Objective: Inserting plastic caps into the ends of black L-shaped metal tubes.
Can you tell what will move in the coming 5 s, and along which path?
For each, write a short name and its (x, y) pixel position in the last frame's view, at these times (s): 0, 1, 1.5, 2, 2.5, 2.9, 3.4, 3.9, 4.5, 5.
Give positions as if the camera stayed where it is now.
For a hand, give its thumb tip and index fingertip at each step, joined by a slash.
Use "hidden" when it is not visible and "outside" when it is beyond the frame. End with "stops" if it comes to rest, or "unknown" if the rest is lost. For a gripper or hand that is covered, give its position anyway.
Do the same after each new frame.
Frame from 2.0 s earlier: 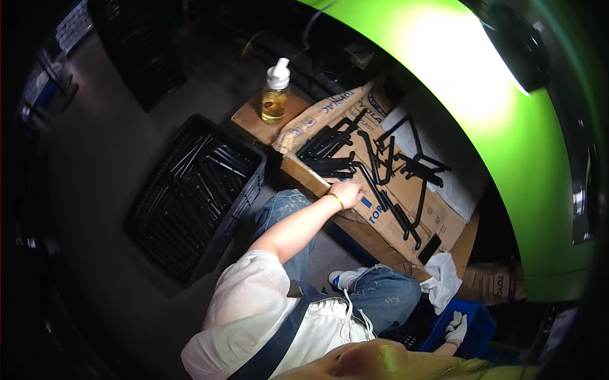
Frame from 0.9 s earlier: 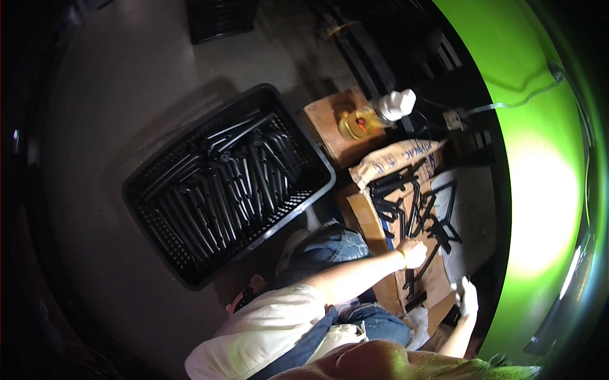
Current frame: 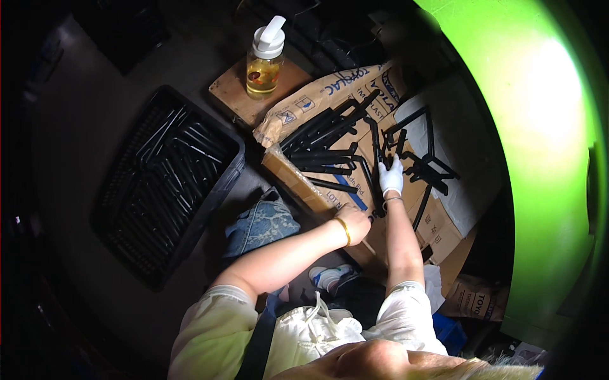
black L-shaped tube: (319, 157) (319, 157) (319, 157) (319, 157) (333, 151) (387, 253) (390, 275) (394, 282) (387, 277) (384, 284)
thin black branched plastic sprue: (392, 152) (423, 217) hidden hidden hidden hidden hidden hidden hidden hidden
left hand: (360, 232)/(355, 228) (354, 215)/(347, 210) (347, 192)/(344, 187) (303, 150)/(300, 141) (317, 144)/(313, 137) (355, 256)/(353, 251) (346, 309)/(359, 285) (354, 300)/(363, 298) (344, 313)/(358, 284) (344, 288)/(355, 275)
right hand: (381, 163)/(396, 153) (429, 227)/(428, 224) (446, 362)/(436, 364) (412, 345)/(408, 341) (437, 314)/(441, 308) (381, 265)/(379, 256) (380, 266)/(377, 270) (383, 277)/(373, 281) (378, 268)/(369, 268) (352, 319)/(348, 312)

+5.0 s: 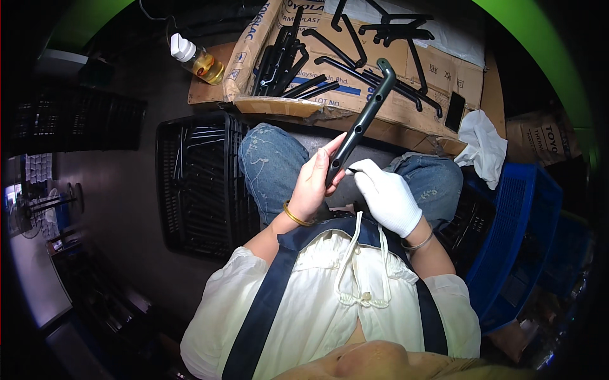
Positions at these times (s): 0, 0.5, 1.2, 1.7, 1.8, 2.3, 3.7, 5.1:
black L-shaped tube: (362, 122) (373, 132) (377, 137) (379, 142) (377, 142) (375, 130) (349, 121) (346, 124)
small dark hand tool: (351, 171) hidden hidden hidden hidden (376, 187) (350, 171) hidden
left hand: (322, 147)/(343, 136) (327, 151)/(349, 146) (328, 154)/(351, 150) (328, 153)/(352, 154) (326, 152)/(352, 153) (347, 169)/(348, 151) (340, 170)/(340, 143) (338, 171)/(335, 148)
right hand: (361, 178)/(357, 176) (350, 183)/(350, 184) (347, 184)/(350, 186) (349, 186)/(348, 186) (349, 186)/(347, 186) (367, 137)/(363, 138) (354, 176)/(357, 180) (346, 179)/(351, 183)

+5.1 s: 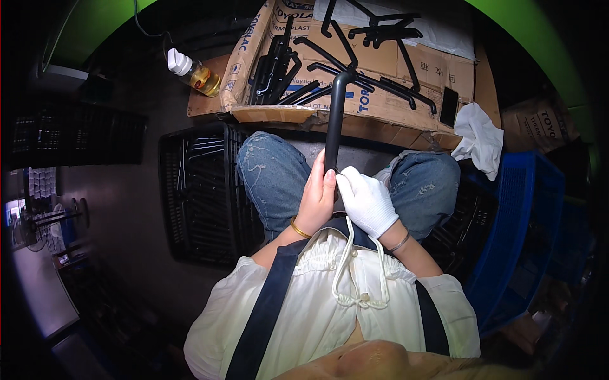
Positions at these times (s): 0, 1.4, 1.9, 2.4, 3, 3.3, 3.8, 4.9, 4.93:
black L-shaped tube: (335, 125) (332, 176) (335, 177) (335, 175) (335, 172) (332, 170) stops
small dark hand tool: hidden (345, 177) (347, 180) (378, 163) (365, 171) (345, 179) (343, 183) (362, 167) (361, 167)
left hand: (331, 172)/(327, 150) (334, 176)/(341, 173) (338, 180)/(339, 177) (338, 177)/(339, 173) (338, 171)/(339, 172) (334, 179)/(332, 175) (337, 183)/(332, 176) (328, 182)/(329, 177) (325, 180)/(328, 176)
right hand: (340, 179)/(345, 183) (349, 184)/(349, 180) (350, 186)/(353, 184) (365, 168)/(368, 156) (355, 172)/(350, 161) (348, 186)/(351, 184) (345, 189)/(349, 189) (359, 177)/(358, 175) (358, 175)/(357, 172)

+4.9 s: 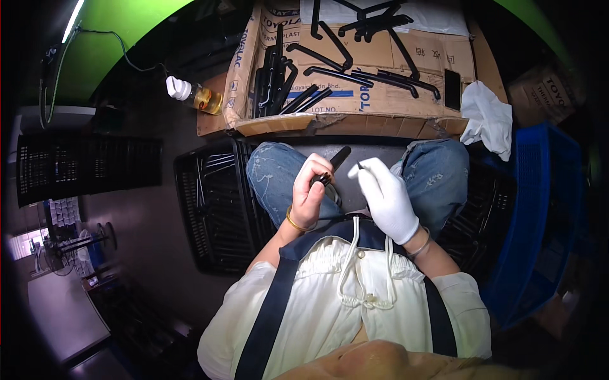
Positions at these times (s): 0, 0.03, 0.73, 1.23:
left hand: (327, 185)/(330, 180) (325, 184)/(330, 179) (277, 131)/(301, 153) (272, 137)/(304, 146)
right hand: (359, 178)/(359, 175) (357, 176)/(357, 172) (340, 217)/(353, 211) (340, 212)/(358, 207)

